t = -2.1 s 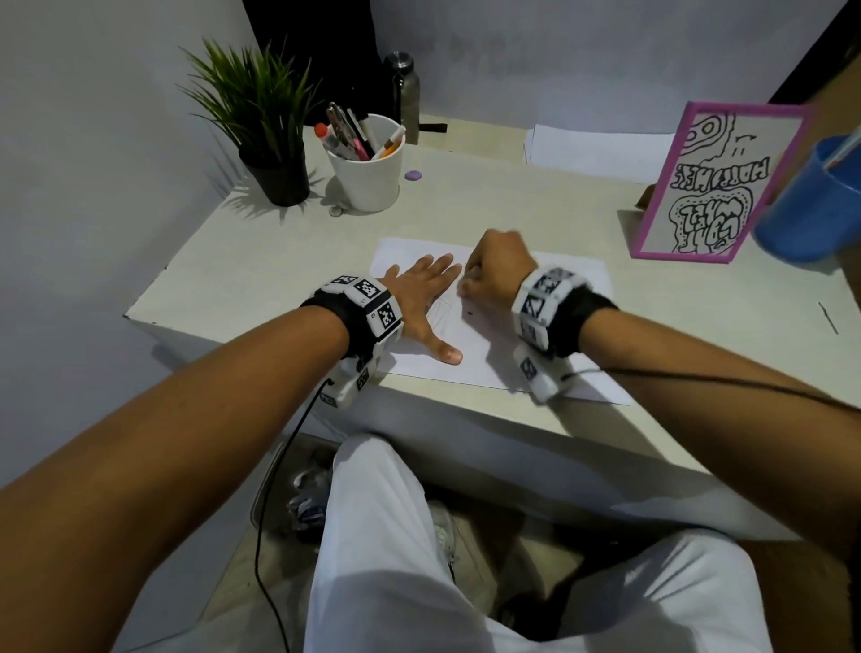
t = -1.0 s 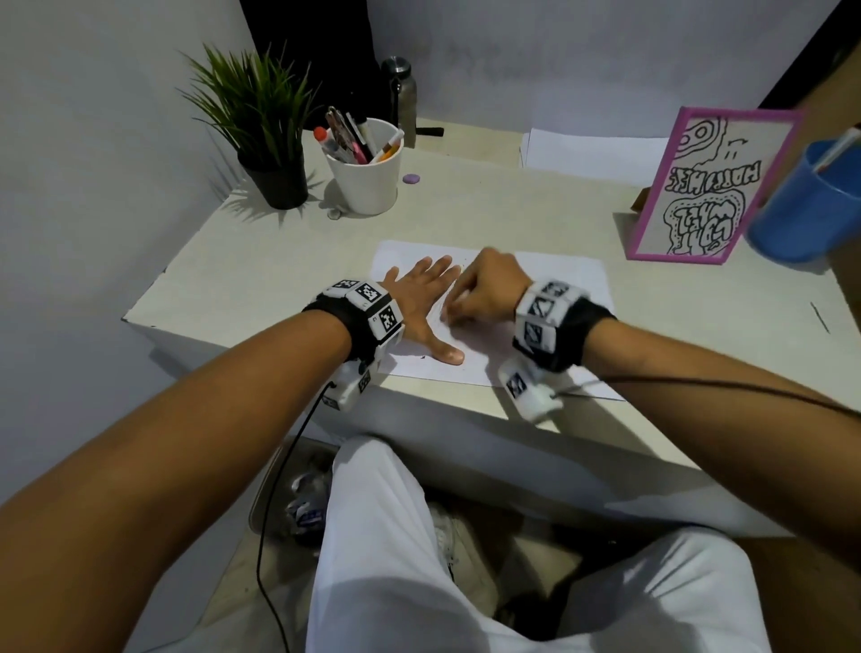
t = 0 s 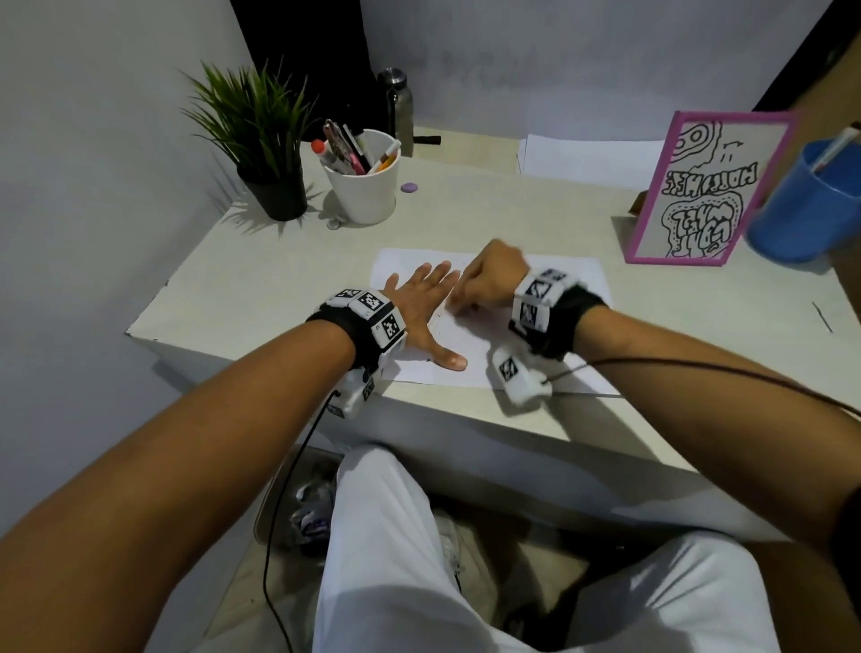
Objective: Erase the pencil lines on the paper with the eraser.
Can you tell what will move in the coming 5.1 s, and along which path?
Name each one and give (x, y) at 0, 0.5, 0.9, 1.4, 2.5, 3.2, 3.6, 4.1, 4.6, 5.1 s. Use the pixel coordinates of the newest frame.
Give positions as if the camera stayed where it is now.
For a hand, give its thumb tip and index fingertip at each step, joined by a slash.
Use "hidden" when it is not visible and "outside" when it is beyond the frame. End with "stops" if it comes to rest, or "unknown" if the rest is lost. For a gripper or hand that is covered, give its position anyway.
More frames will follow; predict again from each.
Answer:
white sheet of paper: (490, 322) (490, 322) (498, 291) (495, 287) (495, 287) (495, 287) (495, 287) (495, 287) (495, 287) (460, 284)
left hand: (460, 367)/(457, 273) (462, 367)/(461, 273) (454, 365)/(453, 277) (457, 364)/(447, 273) (459, 364)/(441, 269) (460, 362)/(434, 267) (461, 361)/(434, 267) (459, 363)/(435, 265) (462, 362)/(432, 267) (432, 349)/(433, 291)
right hand: (447, 310)/(455, 300) (453, 309)/(457, 296) (456, 327)/(456, 320) (456, 325)/(454, 319) (446, 297)/(452, 292) (442, 289)/(448, 283) (442, 292)/(452, 287) (455, 328)/(460, 322) (486, 326)/(485, 321) (494, 276)/(490, 275)

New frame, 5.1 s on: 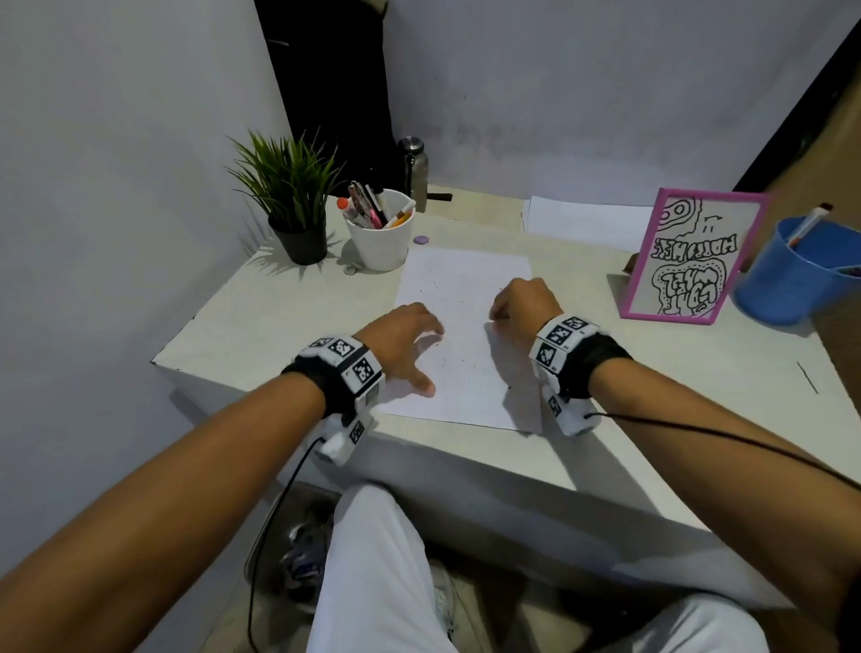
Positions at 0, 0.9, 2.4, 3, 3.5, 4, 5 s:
white sheet of paper: (464, 330) (465, 325) (465, 325) (465, 325) (508, 355) (504, 368) (504, 368)
small white eraser: hidden hidden (461, 374) hidden hidden hidden (498, 326)
left hand: (436, 390)/(439, 336) (434, 399)/(457, 318) (447, 402)/(459, 319) (441, 339)/(397, 323) (469, 352)/(443, 275) (470, 358)/(485, 294) (469, 361)/(482, 287)
right hand: (496, 324)/(493, 324) (445, 366)/(445, 362) (455, 376)/(464, 366) (527, 340)/(542, 343) (550, 338)/(556, 338) (491, 306)/(493, 302) (490, 328)/(495, 317)

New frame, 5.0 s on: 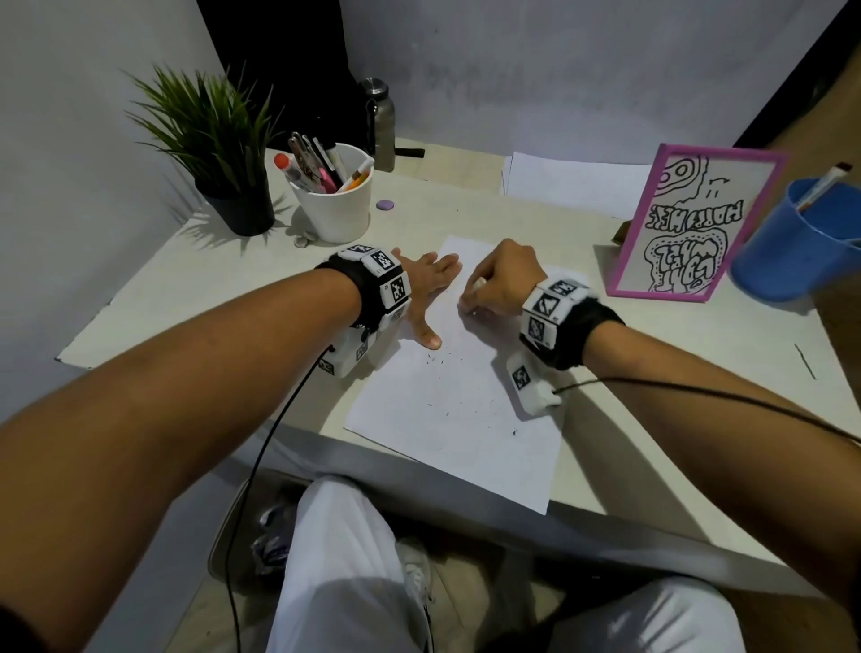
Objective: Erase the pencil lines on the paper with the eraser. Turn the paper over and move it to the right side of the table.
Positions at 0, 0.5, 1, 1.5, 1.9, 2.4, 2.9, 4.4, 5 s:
white sheet of paper: (474, 359) (474, 359) (474, 359) (474, 359) (474, 359) (490, 343) (474, 290) (501, 189) (539, 309)
small white eraser: (470, 308) (472, 341) (449, 335) (437, 371) hidden hidden hidden hidden (599, 374)
left hand: (437, 349)/(453, 262) (437, 348)/(453, 263) (424, 363)/(453, 263) (418, 365)/(453, 263) (438, 333)/(414, 281) (433, 336)/(403, 310) (405, 255)/(404, 260) (416, 250)/(420, 242) (450, 318)/(429, 273)
right hand: (460, 311)/(467, 298) (470, 339)/(473, 330) (442, 336)/(448, 329) (430, 372)/(434, 362) (532, 343)/(543, 350) (515, 353)/(527, 360) (549, 302)/(553, 311) (568, 273)/(564, 273) (596, 357)/(607, 368)

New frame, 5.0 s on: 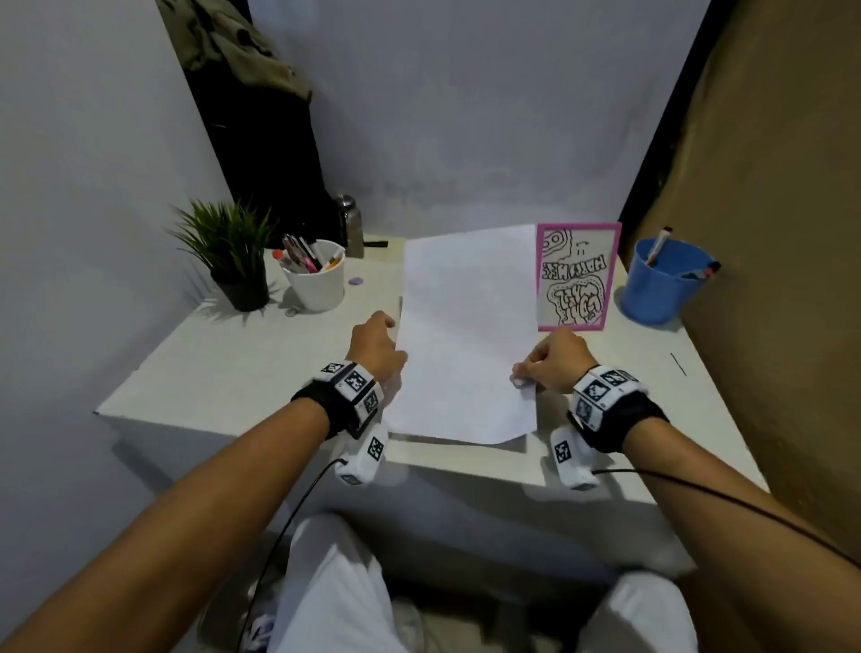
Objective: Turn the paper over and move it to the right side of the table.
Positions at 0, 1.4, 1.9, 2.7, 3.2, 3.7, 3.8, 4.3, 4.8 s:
white sheet of paper: (467, 337) (456, 373) stops
small white eraser: (518, 381) (509, 401) (510, 401) (509, 401) (493, 395) (496, 408) (495, 396) (510, 387) (518, 387)
left hand: (406, 352)/(389, 322) (475, 422)/(460, 371) (489, 423)/(472, 370) (454, 414)/(426, 362) (486, 434)/(498, 373) (485, 439)/(495, 372) (486, 437)/(497, 372) (486, 433)/(491, 371) (482, 397)/(490, 380)
right hand: (513, 368)/(524, 376) (503, 391)/(512, 394) (504, 392)/(514, 395) (504, 391)/(517, 394) (489, 384)/(497, 386) (487, 402)/(499, 400) (490, 393)/(503, 393) (504, 374)/(525, 376) (515, 384)/(535, 381)

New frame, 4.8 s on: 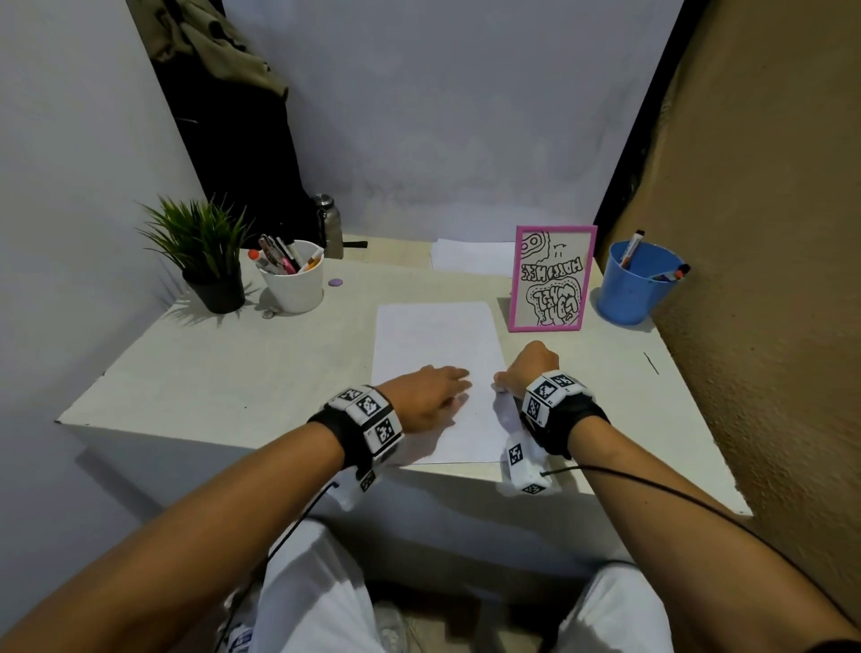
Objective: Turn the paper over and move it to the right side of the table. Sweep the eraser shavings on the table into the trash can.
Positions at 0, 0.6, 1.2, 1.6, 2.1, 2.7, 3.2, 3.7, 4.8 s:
white sheet of paper: (439, 374) (432, 376) (435, 241) (431, 228) (466, 250) (610, 416) (624, 431) (634, 418) (634, 418)
small white eraser: (499, 388) hidden hidden hidden hidden hidden (629, 412) (636, 418) (636, 418)
left hand: (463, 398)/(471, 381) (485, 465)/(486, 416) (394, 292)/(355, 275) (383, 248)/(369, 226) (393, 298)/(400, 281) (569, 408)/(562, 385) (596, 439)/(565, 396) (348, 376)/(323, 351) (257, 401)/(256, 366)
right hand: (496, 385)/(515, 381) (483, 371)/(495, 378) (481, 282)/(491, 279) (502, 290)/(507, 282) (524, 323)/(531, 323) (641, 403)/(649, 408) (625, 419)/(634, 405) (456, 391)/(480, 374) (324, 423)/(347, 369)

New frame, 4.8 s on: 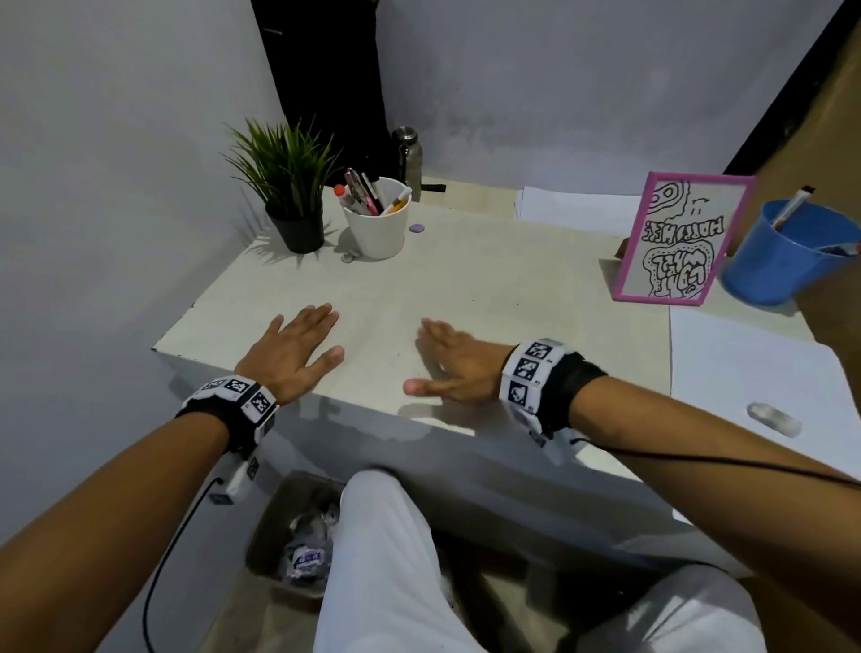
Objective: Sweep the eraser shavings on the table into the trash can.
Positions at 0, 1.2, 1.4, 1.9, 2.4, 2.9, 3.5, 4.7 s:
dark eraser shavings: (533, 336) (533, 336) (533, 336) (533, 336) (409, 361) (406, 363) (403, 364) hidden
left hand: (340, 351)/(337, 313) (338, 350)/(336, 313) (339, 351)/(337, 314) (338, 349)/(336, 311) (340, 346)/(334, 312) (408, 362)/(407, 331) (349, 335)/(314, 311) (359, 381)/(359, 349)
right hand: (412, 383)/(433, 326) (430, 373)/(485, 324) (474, 404)/(546, 354) (466, 328)/(517, 299) (390, 376)/(421, 322) (395, 374)/(445, 325) (416, 368)/(476, 318) (335, 422)/(398, 353)

